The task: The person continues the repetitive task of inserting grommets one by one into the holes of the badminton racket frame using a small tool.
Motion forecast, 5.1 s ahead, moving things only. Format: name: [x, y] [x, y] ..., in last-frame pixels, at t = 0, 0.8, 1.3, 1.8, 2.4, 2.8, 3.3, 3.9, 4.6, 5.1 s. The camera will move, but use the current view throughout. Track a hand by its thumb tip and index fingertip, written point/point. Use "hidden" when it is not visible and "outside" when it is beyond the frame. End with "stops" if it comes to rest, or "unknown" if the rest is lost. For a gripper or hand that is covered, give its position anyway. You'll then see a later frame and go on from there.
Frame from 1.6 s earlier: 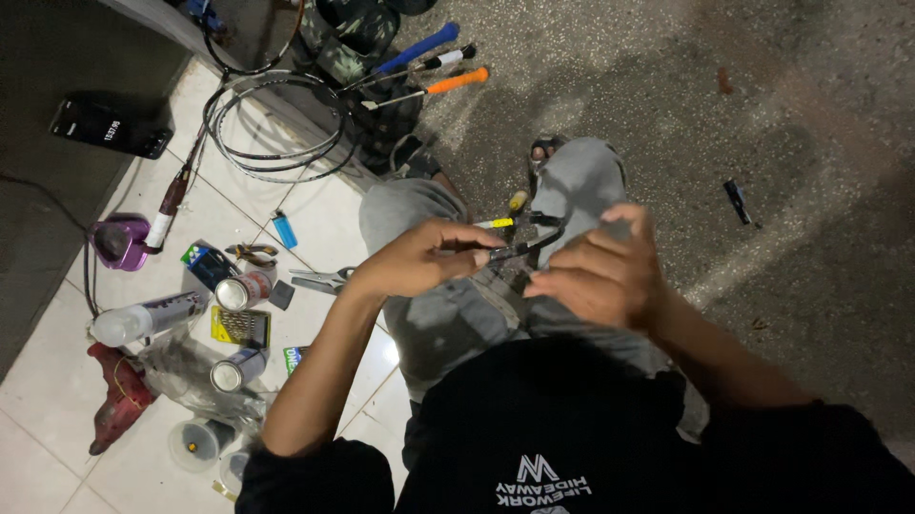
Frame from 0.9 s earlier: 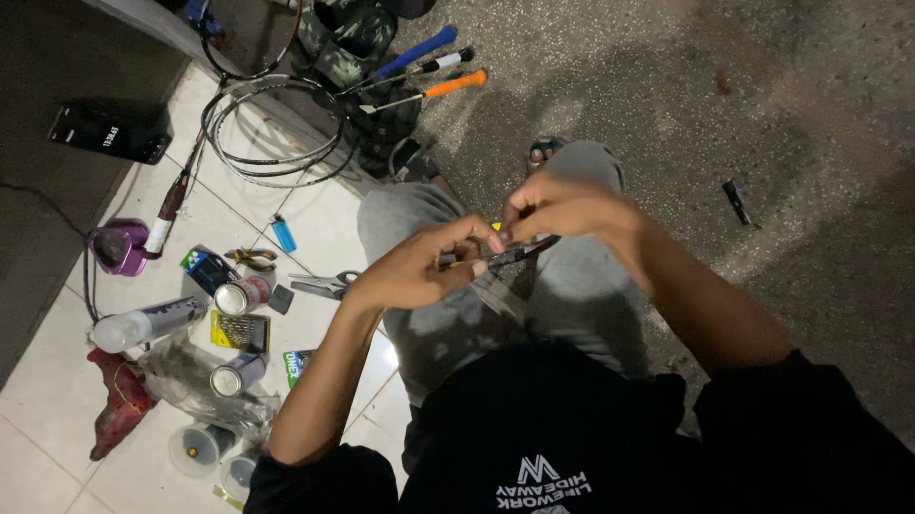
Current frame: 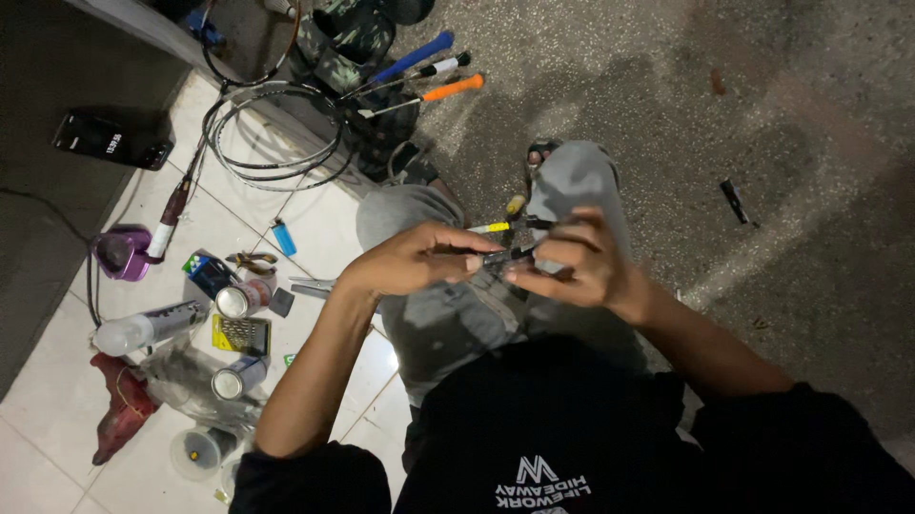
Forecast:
black and yellow unstrung badminton racket: [512, 253] [513, 253] [515, 254] [496, 256] [510, 261] [513, 257] [489, 271] [483, 285] [511, 296] [534, 325]
left hand: [476, 265]/[496, 253] [474, 269]/[497, 252] [476, 272]/[497, 256] [475, 266]/[499, 254] [481, 279]/[499, 246] [485, 274]/[491, 256] [456, 246]/[473, 229] [411, 258]/[429, 214] [442, 280]/[449, 231] [420, 361]/[447, 284]
right hand: [512, 266]/[512, 276] [535, 213]/[531, 195] [503, 284]/[517, 272] [507, 249]/[523, 248] [519, 252]/[478, 229] [520, 196]/[497, 190] [509, 272]/[506, 259] [495, 318]/[481, 263] [566, 243]/[550, 233] [613, 271]/[582, 267]

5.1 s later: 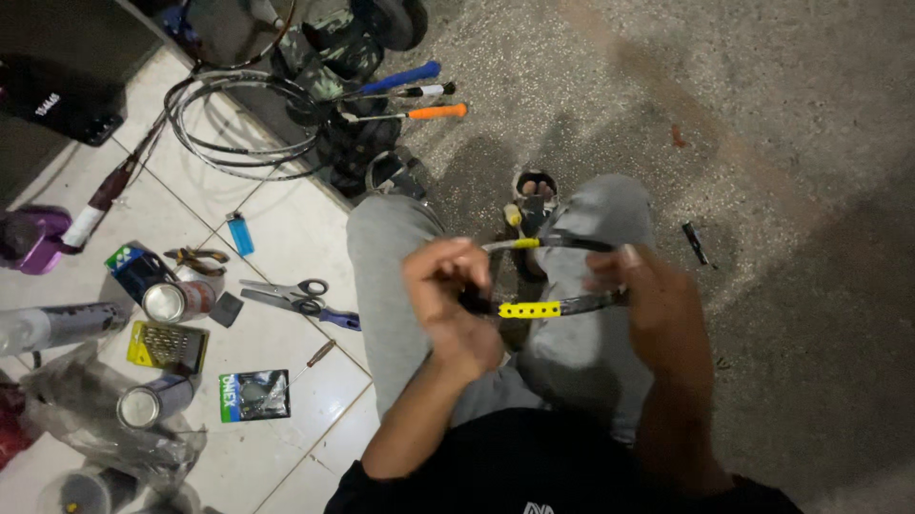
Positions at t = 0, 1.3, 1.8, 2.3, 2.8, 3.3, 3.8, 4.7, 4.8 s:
black and yellow unstrung badminton racket: [550, 306] [615, 157] [555, 159] [552, 155] [589, 176] [595, 188] [587, 175] [605, 203] [601, 201]
left hand: [426, 328]/[458, 246] [360, 264]/[468, 202] [414, 185]/[494, 151] [414, 195]/[470, 160] [423, 246]/[503, 188] [432, 259]/[504, 198] [432, 244]/[494, 178] [447, 293]/[509, 212] [437, 283]/[508, 204]
right hand: [630, 255]/[592, 256] [600, 256]/[693, 201] [571, 294]/[625, 224] [497, 325]/[506, 275] [530, 319]/[559, 249] [515, 310]/[533, 240] [509, 361]/[499, 301] [533, 297]/[538, 230] [545, 281]/[552, 235]

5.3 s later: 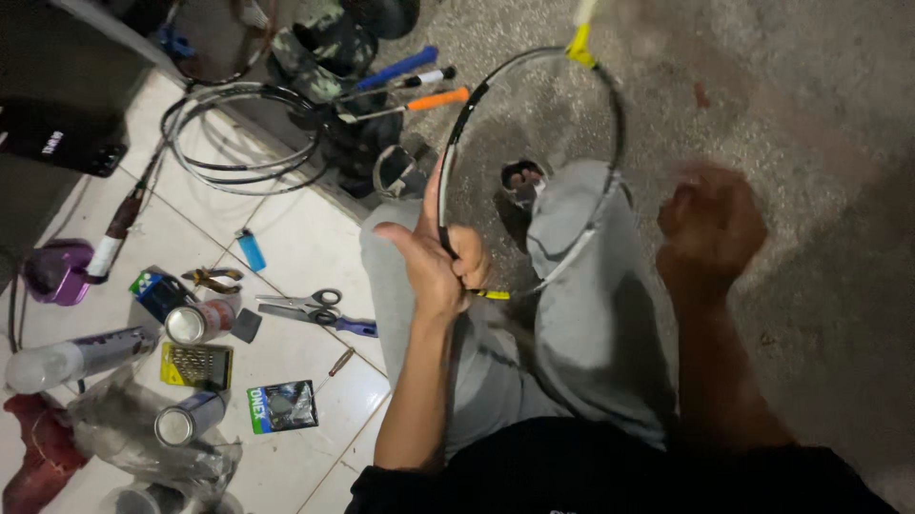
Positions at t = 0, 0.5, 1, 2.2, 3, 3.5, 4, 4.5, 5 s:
black and yellow unstrung badminton racket: [535, 168] [477, 169] [493, 172] [479, 147] [361, 298] [277, 429] [166, 462] [161, 459] outside
left hand: [383, 232]/[446, 158] [363, 236]/[451, 158] [319, 223]/[404, 154] [371, 276]/[335, 181] outside/[211, 429] outside/[245, 499] outside outside/[113, 513] outside
right hand: [703, 182]/[682, 182] [524, 85]/[531, 12] [582, 67]/[550, 62] [571, 65]/[546, 64] [440, 230]/[384, 158] [291, 331]/[244, 284] [234, 355]/[169, 339] [213, 374]/[155, 365] [321, 412]/[304, 407]

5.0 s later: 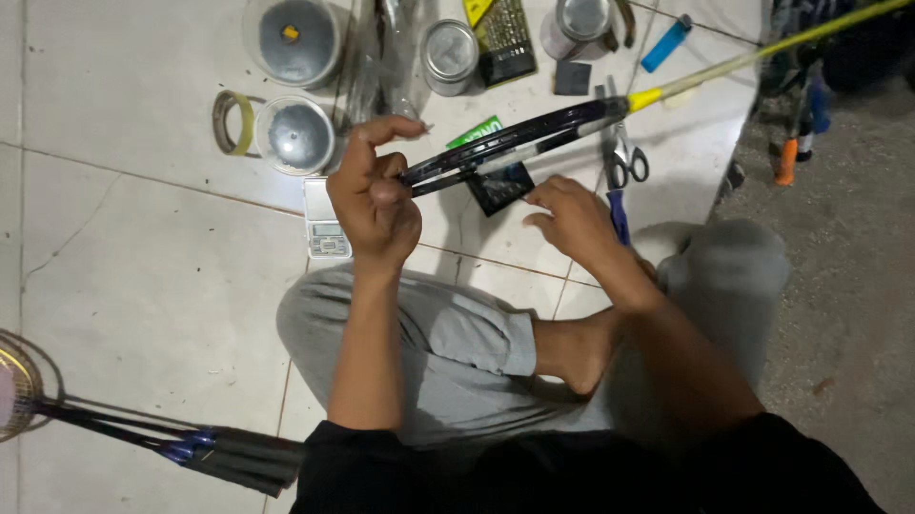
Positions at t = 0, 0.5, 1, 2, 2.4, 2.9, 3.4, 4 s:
black and yellow unstrung badminton racket: [522, 140] [458, 97] [465, 100] [504, 104] [505, 100] [523, 97] [659, 145] [784, 214]
small thin metal tool with brown handle: [545, 201] [527, 196] [534, 189] [525, 188] [520, 190] [549, 199] [650, 276] [791, 304]
left hand: [381, 199]/[421, 131] [284, 228]/[362, 157] [309, 212]/[384, 161] [344, 191]/[413, 158] [356, 180]/[418, 156] [357, 183]/[431, 164] [505, 183]/[541, 193] [691, 193]/[681, 209]
right hand: [533, 221]/[532, 200] [538, 204]/[532, 197] [542, 199]/[528, 190] [542, 188]/[529, 192] [553, 189]/[528, 193] [560, 195]/[541, 194] [674, 286]/[663, 264] [840, 332]/[841, 316]

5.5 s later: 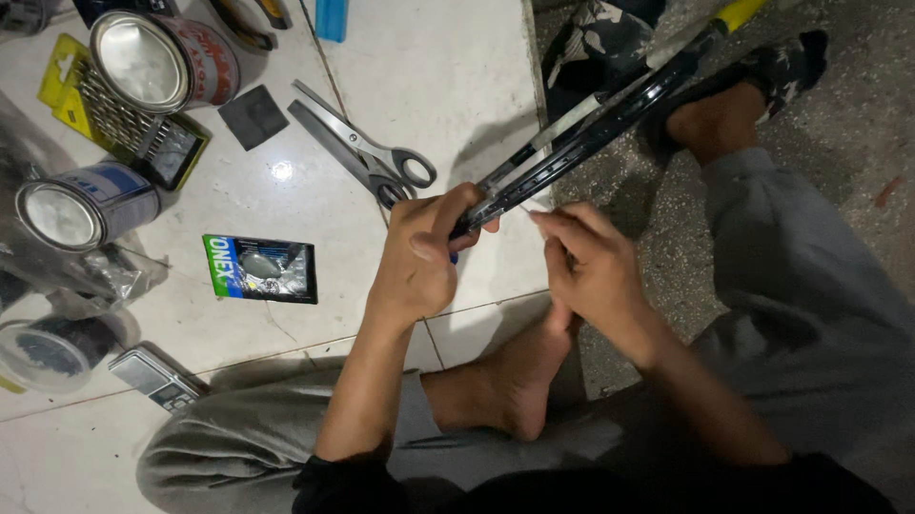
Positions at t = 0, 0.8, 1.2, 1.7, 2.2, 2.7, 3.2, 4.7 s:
black and yellow unstrung badminton racket: [593, 128] [604, 149] [616, 201] [618, 220] [618, 218] [617, 212] [606, 182] [475, 115]
small thin metal tool with brown handle: [532, 211] [540, 195] [539, 216] [543, 198] [542, 218] [539, 196] stops
left hand: [420, 228]/[490, 244] [461, 272]/[500, 263] [579, 314]/[531, 299] [582, 316]/[557, 304] [587, 321]/[570, 296] [583, 314]/[550, 305] [534, 336]/[529, 275] [284, 179]/[409, 187]
right hand: [556, 230]/[535, 220] [572, 223]/[554, 214] [564, 224]/[554, 204] [558, 240]/[550, 208] [554, 235]/[545, 216] [558, 223]/[551, 196] [559, 215]/[547, 212] [565, 212]/[547, 202]

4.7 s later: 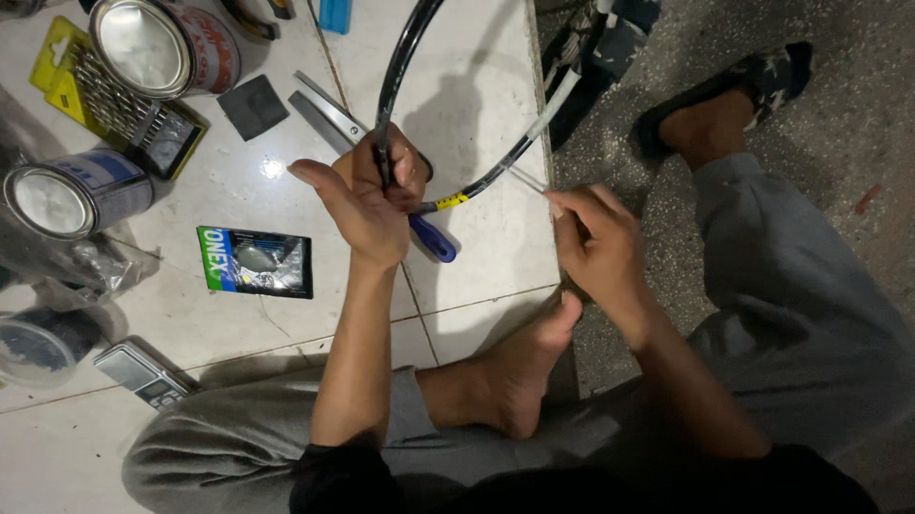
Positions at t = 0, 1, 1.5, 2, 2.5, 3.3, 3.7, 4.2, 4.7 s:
black and yellow unstrung badminton racket: [479, 107] [514, 96] [606, 142] [620, 190] [623, 204] [624, 194] [628, 197] [625, 201] [623, 176]
small thin metal tool with brown handle: [536, 187] [524, 200] [522, 205] [538, 206] [537, 189] [530, 208] [537, 193] [540, 184] [543, 181]
left hand: [287, 166]/[411, 178] [341, 225]/[435, 209] [450, 306]/[498, 243] [580, 330]/[555, 291] [609, 347]/[563, 309] [599, 334]/[556, 300] [612, 340]/[571, 303] [621, 341]/[579, 300] [585, 313]/[559, 297]
right hand: [563, 208]/[545, 197] [560, 222]/[537, 209] [559, 225]/[543, 221] [548, 235]/[543, 211] [562, 229]/[544, 203] [556, 224]/[540, 211] [567, 221]/[548, 204] [572, 205]/[552, 193] [576, 213]/[560, 191]

